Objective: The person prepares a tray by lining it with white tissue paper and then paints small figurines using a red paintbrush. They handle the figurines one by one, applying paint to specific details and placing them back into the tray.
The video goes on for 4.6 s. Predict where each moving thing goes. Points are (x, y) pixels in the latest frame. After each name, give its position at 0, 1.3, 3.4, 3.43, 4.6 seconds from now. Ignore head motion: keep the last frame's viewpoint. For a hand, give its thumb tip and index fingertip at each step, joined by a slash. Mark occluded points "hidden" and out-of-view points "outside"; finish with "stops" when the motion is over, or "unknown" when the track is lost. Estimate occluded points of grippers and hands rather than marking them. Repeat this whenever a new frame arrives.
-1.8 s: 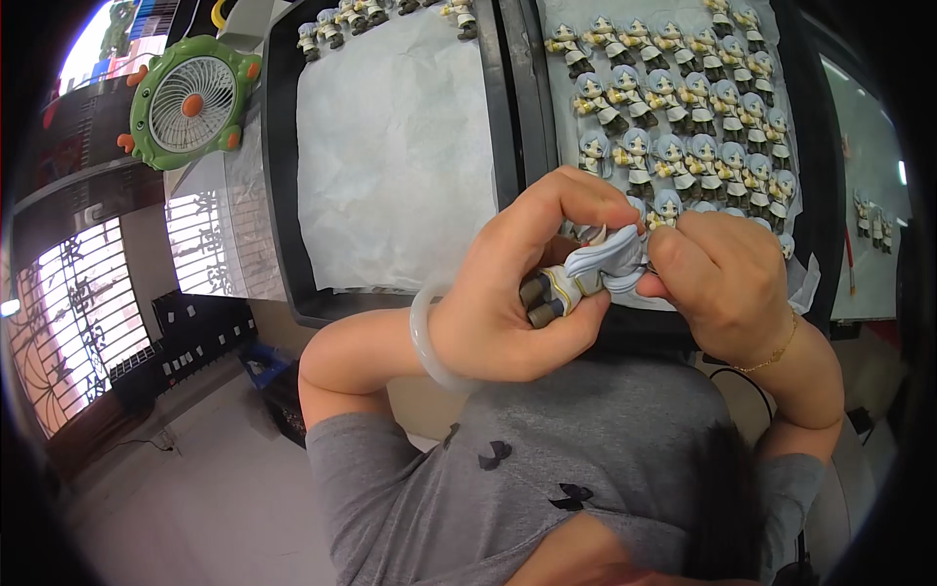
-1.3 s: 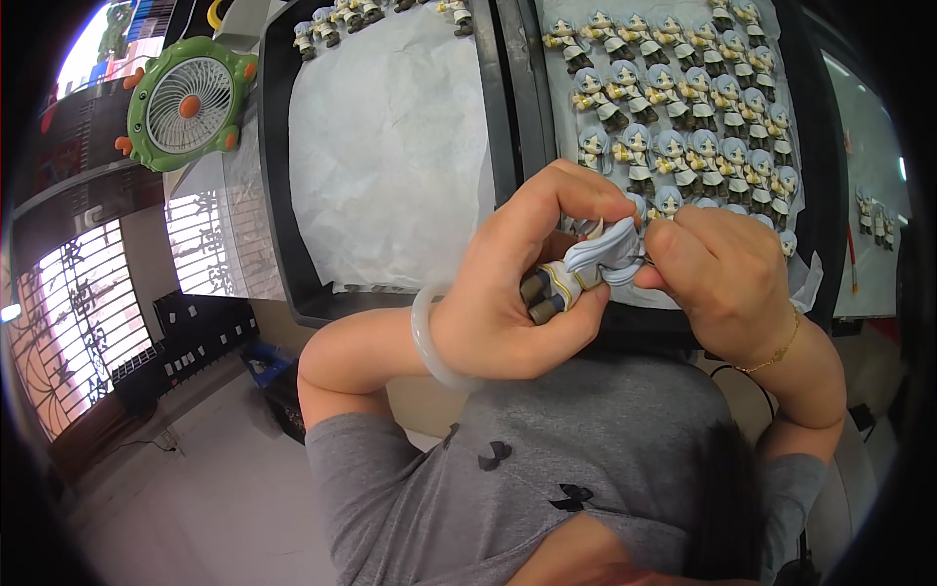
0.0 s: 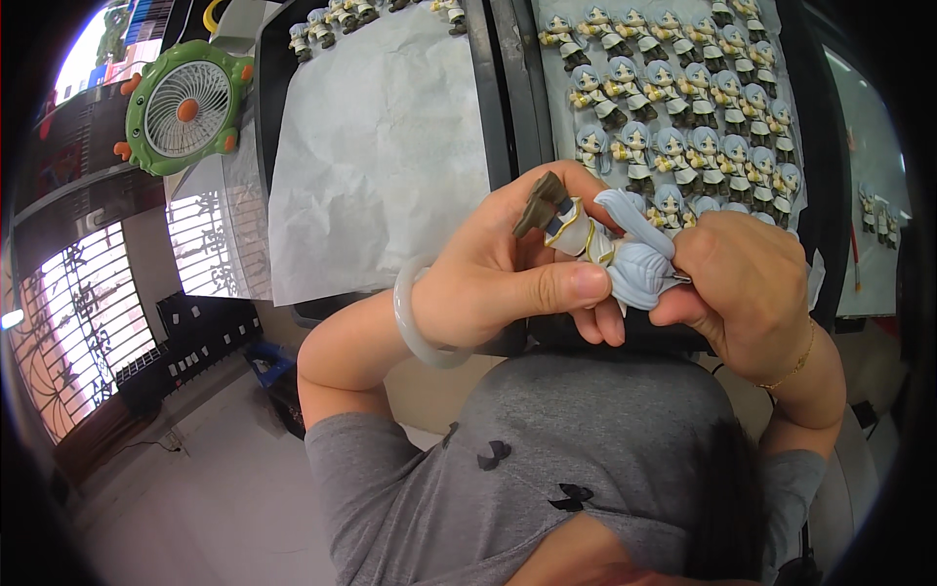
small blue-haired figurine: (600, 242) (596, 232) (779, 242) (798, 257) (810, 316)
black craft knife: (681, 277) (664, 255) (784, 445) (780, 450) (878, 294)
left hand: (617, 275)/(619, 218) (616, 269)/(605, 207) (759, 272)/(808, 205) (775, 283)/(826, 227) (787, 338)/(829, 297)
right hand: (639, 324)/(689, 269) (642, 285)/(675, 245) (807, 426)/(804, 428) (800, 431)/(798, 432) (878, 261)/(884, 257)

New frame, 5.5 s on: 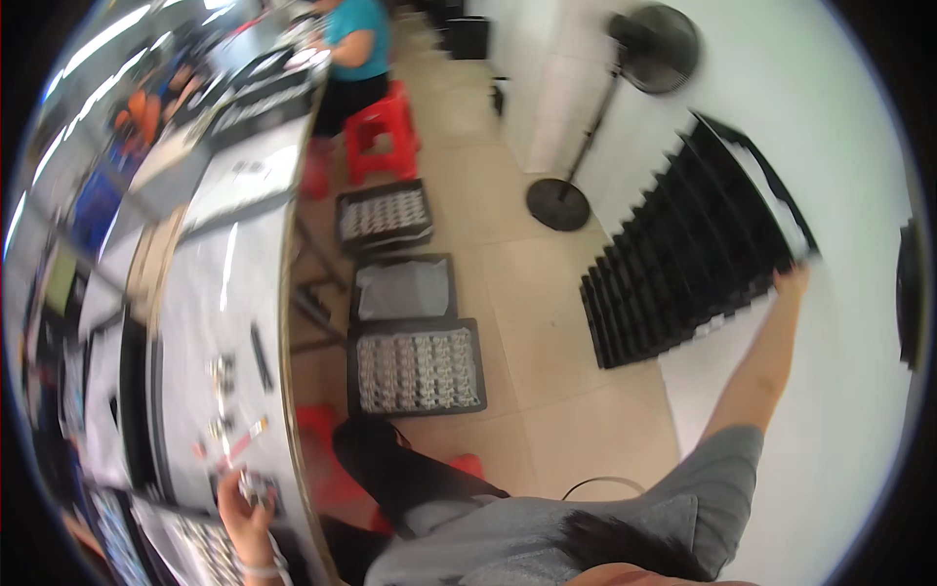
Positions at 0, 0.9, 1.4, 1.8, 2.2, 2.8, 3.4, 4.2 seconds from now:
small blue-haired figurine: (255, 491) (249, 508) outside outside (231, 583) (175, 479) (141, 330) (191, 283)
black plastic tray: (754, 188) (664, 190) (273, 208) (204, 279) (192, 282) (205, 272) stops
bunch of white tissue sheets: hidden (687, 189) (288, 177) (212, 261) (203, 273) (218, 263) (214, 261) (230, 265)
left hand: (265, 505)/(237, 475) (267, 524)/(240, 490) outside/(231, 580) outside outside/(215, 566) (188, 486)/(168, 461) (149, 332)/(140, 324) (189, 292)/(183, 283)
right hand: (768, 266)/(785, 260) (737, 282)/(724, 276) (395, 198)/(388, 202) (293, 261)/(296, 265) (265, 239)/(271, 219) (247, 258)/(248, 248) (235, 243)/(241, 237) (251, 297)/(232, 274)

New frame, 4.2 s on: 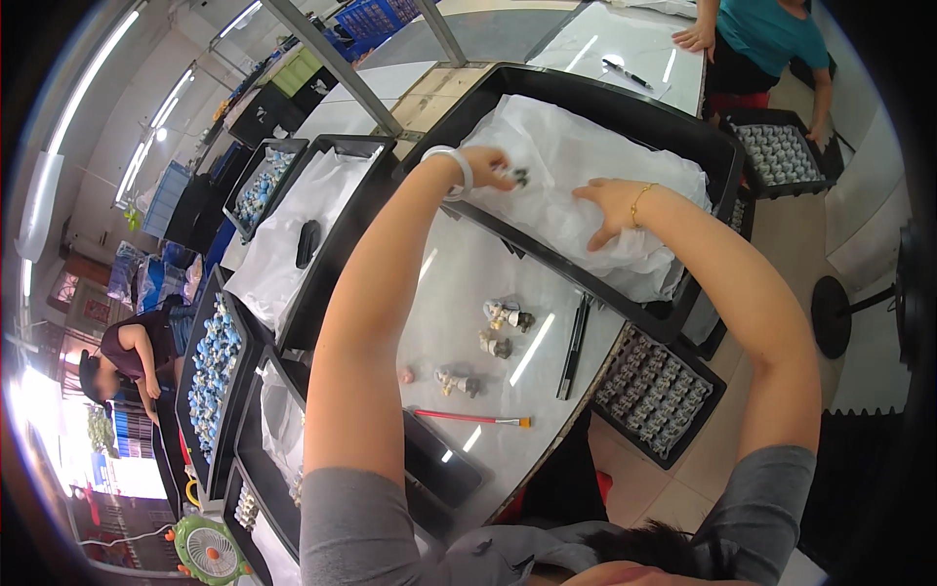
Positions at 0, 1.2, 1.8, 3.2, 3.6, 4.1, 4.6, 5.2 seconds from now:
small blue-haired figurine: (512, 174) (443, 154) (450, 158) (659, 201) (650, 212) (641, 224) hidden hidden
bunch of white tissue sheets: (583, 190) (573, 194) (580, 158) hidden hidden hidden hidden (755, 174)
single white tissue sheet: hidden hidden hidden (650, 169) (648, 235) (638, 209) (626, 174) (494, 217)
left hand: (508, 186)/(499, 165) (445, 170)/(444, 151) (452, 165)/(444, 149) (673, 229)/(685, 186) (672, 282)/(677, 272) (645, 240)/(632, 220) (542, 170)/(542, 162) (498, 203)/(500, 196)
right hand: (595, 252)/(577, 199) (580, 255)/(577, 206) (617, 163)/(611, 158) unknown

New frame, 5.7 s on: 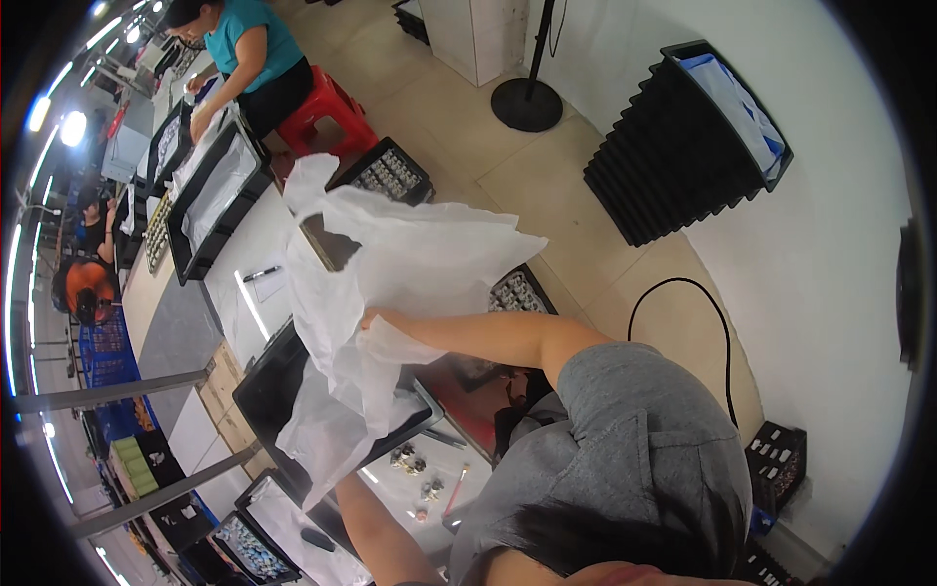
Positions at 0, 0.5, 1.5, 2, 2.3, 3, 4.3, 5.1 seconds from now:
bunch of white tissue sheets: (403, 264) (451, 257) (462, 352) (431, 370) (432, 368) (496, 348) outside (340, 544)
single white tissue sheet: (334, 425) (345, 412) (347, 399) (330, 411) (324, 411) (352, 417) (309, 435) (309, 435)
small black oblong case: (318, 539) (318, 539) (318, 539) (318, 539) (318, 539) (318, 539) (318, 539) (286, 555)
left hand: (315, 430)/(310, 425) (311, 438)/(305, 433) (340, 371)/(334, 365) (334, 404)/(331, 396) (322, 431)/(316, 421) (317, 412)/(311, 403) outside (344, 542)/(341, 540)
right hand: (365, 338)/(367, 340) (445, 304)/(442, 302) (465, 389)/(431, 404) (396, 363)/(370, 353) (393, 350)/(373, 338) (442, 350)/(426, 339) (304, 530)/(300, 532) (304, 549)/(297, 548)

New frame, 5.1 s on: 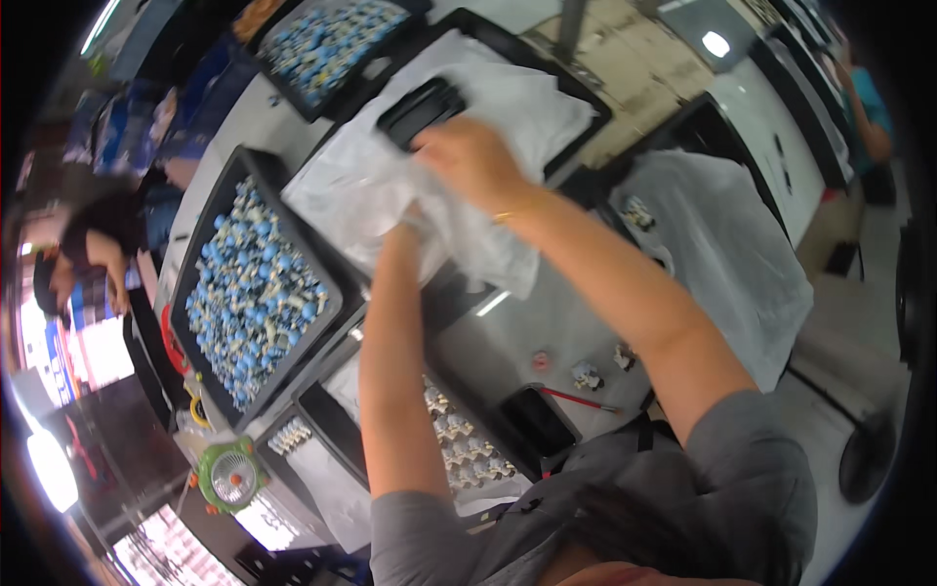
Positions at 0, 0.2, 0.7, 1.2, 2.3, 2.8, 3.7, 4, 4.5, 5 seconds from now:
small blue-haired figurine: (637, 214) (637, 214) (637, 214) hidden (627, 205) (636, 213) (634, 204) (696, 166) (696, 141) (693, 136)
bunch of white tissue sheets: (417, 198) (434, 173) stops
single white tissue sheet: (717, 256) (717, 256) (719, 274) (695, 259) (704, 250) (703, 245) (688, 248) (695, 248) (694, 245) (687, 246)
small black oblong case: (420, 113) (434, 166) (451, 173) stops
left hand: (402, 192)/(393, 181) (364, 241)/(350, 221) (675, 260)/(670, 233) (623, 226)/(629, 195) (601, 192)/(605, 188) (618, 224)/(611, 209) (619, 197)/(619, 193) (678, 155)/(683, 151) (684, 157)/(682, 125) (683, 156)/(682, 132)
right hand: (447, 155)/(444, 141) (468, 225)/(456, 192) (718, 330)/(735, 287) (697, 303)/(718, 246) (637, 261)/(627, 245) (638, 267)/(625, 233) (691, 250)/(710, 223) (692, 253)/(712, 225) unknown

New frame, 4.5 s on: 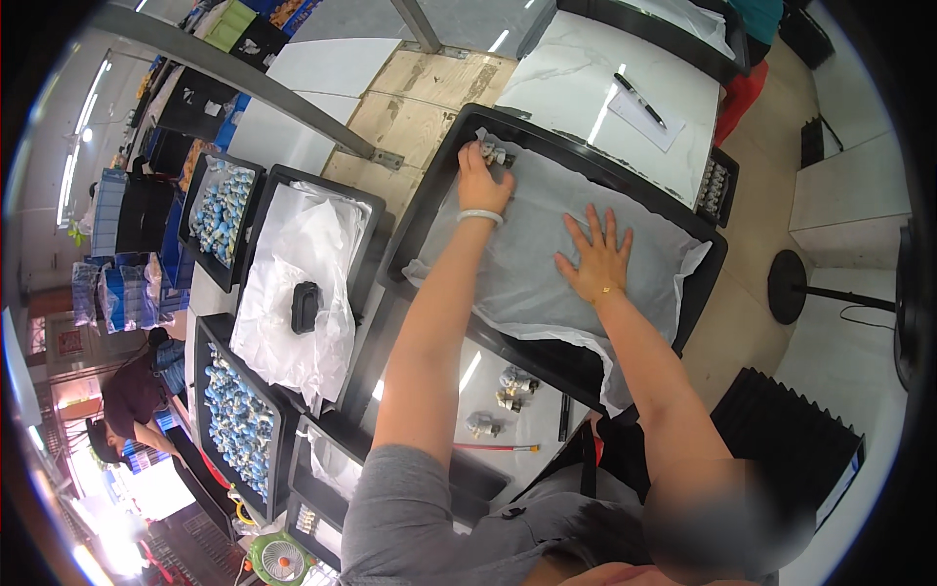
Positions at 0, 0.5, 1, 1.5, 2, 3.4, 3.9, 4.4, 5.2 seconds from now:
left hand: (507, 171)/(486, 142) (510, 168)/(494, 147) (508, 168)/(498, 159) (509, 165)/(497, 158) (510, 169)/(494, 158) (508, 168)/(493, 158) (509, 168)/(493, 158) (509, 168)/(494, 157) (508, 164)/(484, 142)

